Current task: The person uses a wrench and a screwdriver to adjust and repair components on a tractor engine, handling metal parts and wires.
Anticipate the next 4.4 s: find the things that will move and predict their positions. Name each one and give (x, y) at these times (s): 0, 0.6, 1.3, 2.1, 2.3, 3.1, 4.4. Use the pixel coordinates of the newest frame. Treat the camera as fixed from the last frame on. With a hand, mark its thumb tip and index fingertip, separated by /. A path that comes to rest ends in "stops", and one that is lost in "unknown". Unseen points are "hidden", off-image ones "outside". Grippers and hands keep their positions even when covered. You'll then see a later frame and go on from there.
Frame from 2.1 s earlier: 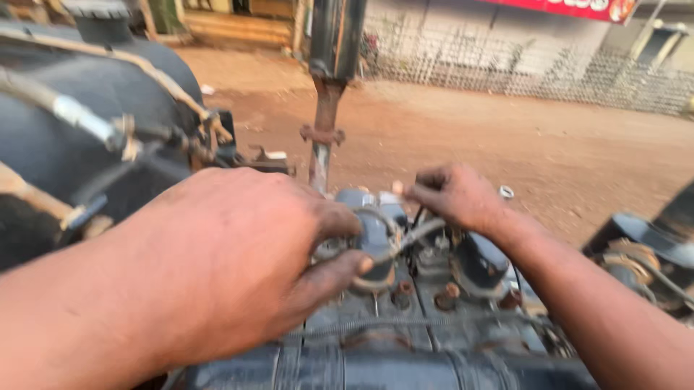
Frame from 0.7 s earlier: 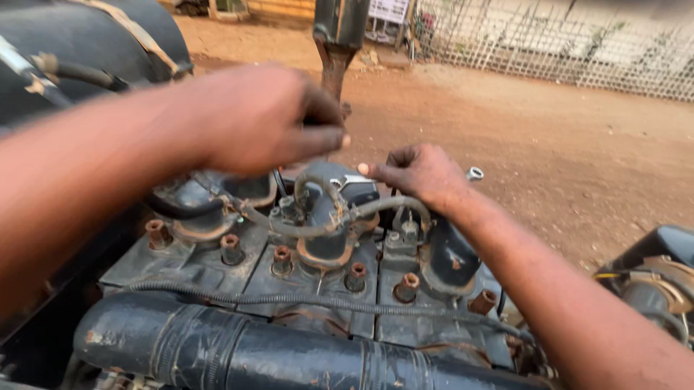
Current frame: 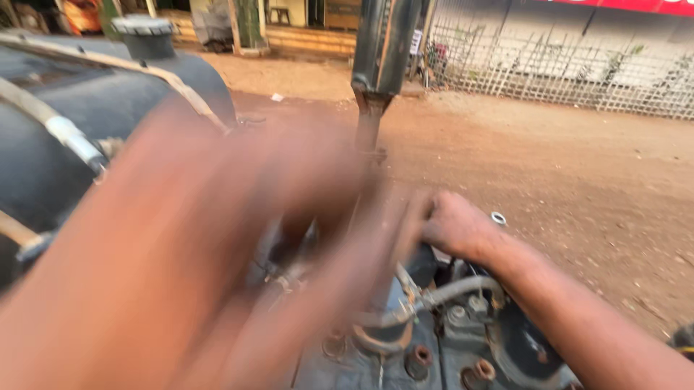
silver combination wrench: (455, 219) (414, 197) (289, 234) (307, 215) (245, 244) (279, 190) (299, 187)
black rubber hose: (162, 242) (162, 242) (162, 242) (203, 243) (209, 227) (214, 204) (256, 163)
left hand: (332, 257)/(342, 247) (226, 300)/(222, 250) (96, 192)/(175, 161) (134, 165)/(188, 171) (165, 156)/(176, 147) (185, 181)/(210, 200) (139, 278)/(43, 253)
right hand: (383, 228)/(404, 232) (378, 200)/(405, 215) (241, 265)/(264, 259) (197, 158)/(222, 149) (163, 273)/(179, 184) (225, 201)/(234, 199) (264, 182)/(263, 169)

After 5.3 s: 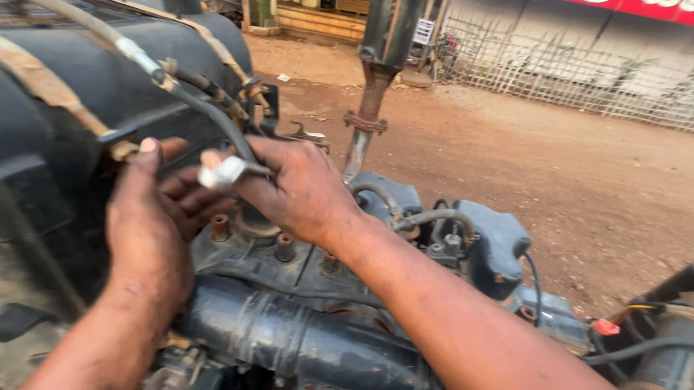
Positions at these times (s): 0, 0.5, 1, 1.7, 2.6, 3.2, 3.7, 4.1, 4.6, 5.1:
silver combination wrench: (271, 171) (304, 128) (399, 165) (434, 179) (412, 181) (395, 171) (383, 187) (383, 172) (382, 168) (381, 163)
left hand: (131, 151)/(180, 151) (239, 115)/(266, 121) (340, 183)/(323, 174) (377, 183)/(366, 188) (363, 175)/(351, 166) (346, 173)/(339, 170) (337, 182)/(330, 177) (330, 181)/(325, 176) (334, 193)/(333, 191) (332, 191)/(330, 188)
right hand: (219, 168)/(222, 157) (251, 130)/(270, 116) (340, 158)/(352, 158) (372, 170)/(377, 168) (382, 182)/(403, 190) (374, 165)/(379, 170) (372, 185)/(377, 187) (365, 172)/(378, 174) (373, 183)/(376, 188) (351, 175)/(370, 173)

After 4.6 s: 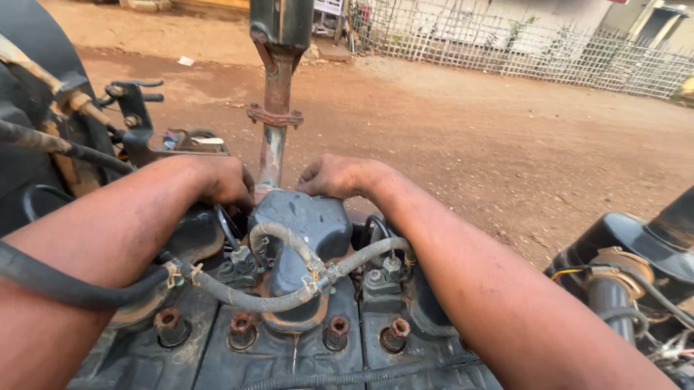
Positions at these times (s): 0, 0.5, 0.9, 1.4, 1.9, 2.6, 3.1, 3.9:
silver combination wrench: (305, 172) (302, 168) (298, 186) (309, 175) (297, 187) (281, 158) hidden hidden
left hand: (250, 212)/(249, 208) (246, 212)/(243, 206) (248, 212)/(240, 209) (254, 219)/(251, 204) (244, 214)/(234, 197) (248, 225)/(230, 204) (249, 223)/(231, 208) (252, 212)/(237, 195)
right hand: (296, 193)/(302, 197) (263, 192)/(291, 181) (275, 190)/(289, 191) (265, 205)/(297, 199) (266, 205)/(284, 201) (248, 202)/(268, 190) (288, 200)/(298, 200) (274, 186)/(287, 180)

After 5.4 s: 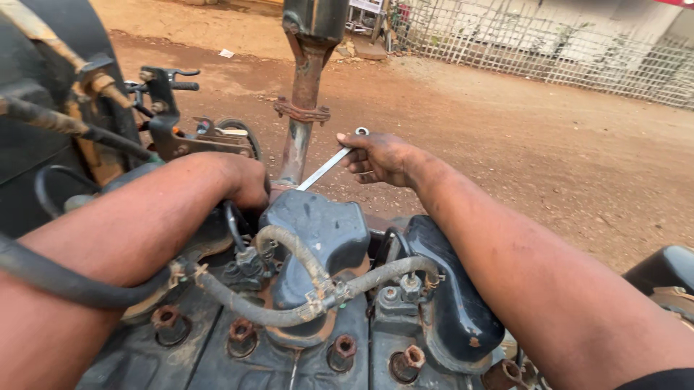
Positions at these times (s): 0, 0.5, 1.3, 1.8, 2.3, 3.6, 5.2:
silver combination wrench: (329, 165) (335, 195) (316, 173) (329, 173) (314, 166) (322, 160) hidden
left hand: (265, 210)/(255, 199) (263, 206)/(253, 198) (264, 213)/(250, 197) (266, 209)/(253, 195) (263, 214)/(248, 192) (263, 219)/(254, 202) outside
right hand: (341, 138)/(346, 150) (323, 192)/(343, 195) (287, 187)/(320, 183) (292, 188)/(312, 185) (278, 191)/(309, 181) (297, 187)/(319, 179) outside

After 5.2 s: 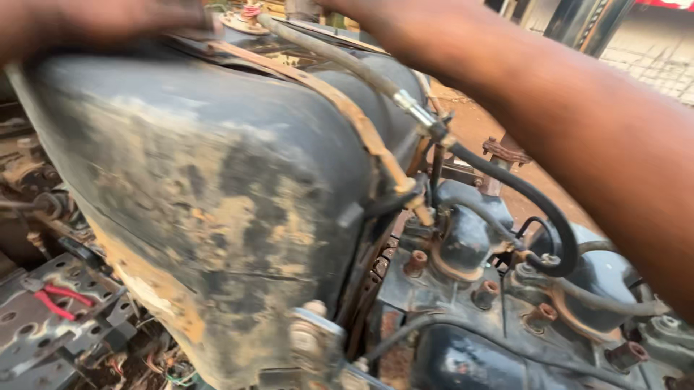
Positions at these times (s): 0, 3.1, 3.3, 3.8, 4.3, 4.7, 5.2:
silver double-ended ring spanner: hidden hidden (485, 27) (567, 258) (537, 339) (484, 325) (537, 336)
green-handled screwdriver: hidden hidden hidden hidden hidden (566, 227) (656, 173)
left hand: (222, 26)/(215, 20) (236, 184)/(243, 175) (269, 198)/(285, 175) (414, 220)/(425, 177) (429, 220)/(459, 172) (496, 234)/(544, 189) (626, 205)/(633, 156)
right hand: (318, 8)/(331, 25) outside (440, 29)/(469, 70) (554, 255)/(543, 243) (527, 339)/(527, 320) (495, 323)/(479, 308) outside

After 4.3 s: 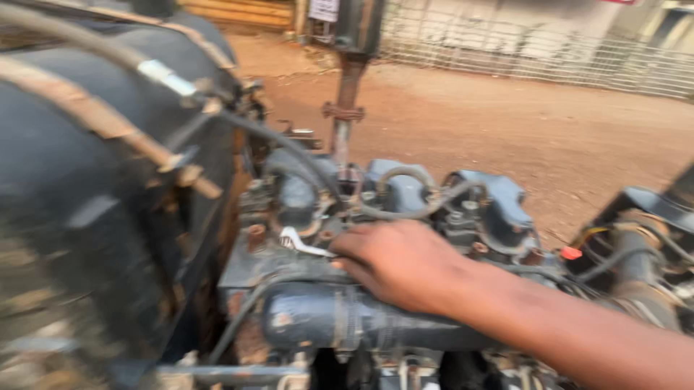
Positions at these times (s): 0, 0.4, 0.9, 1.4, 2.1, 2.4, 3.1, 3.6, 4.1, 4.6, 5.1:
silver double-ended ring spanner: (352, 260) (332, 266) (355, 255) stops
green-handled screwdriver: hidden (333, 161) (357, 99) outside (360, 97) (369, 67) (401, 47) (354, 77) (354, 75) (381, 104) (392, 108)
left hand: (208, 193)/(228, 139) (273, 185)/(302, 134) (339, 129)/(337, 88) (378, 134)/(359, 126) (291, 181)/(266, 181) (299, 160)/(280, 178) (325, 89)/(326, 112) (321, 149)/(297, 145) (319, 120)/(311, 121) (338, 133)/(325, 137) (333, 126)/(316, 131)
right hand: (339, 264)/(341, 248) (335, 261)/(322, 254) (549, 131)/(557, 68) outside (346, 123)/(340, 139) (347, 104)/(349, 126) (378, 69)/(366, 92) (334, 131)/(340, 148) (327, 143)/(342, 156) (339, 156)/(341, 170) (343, 159)/(353, 176)

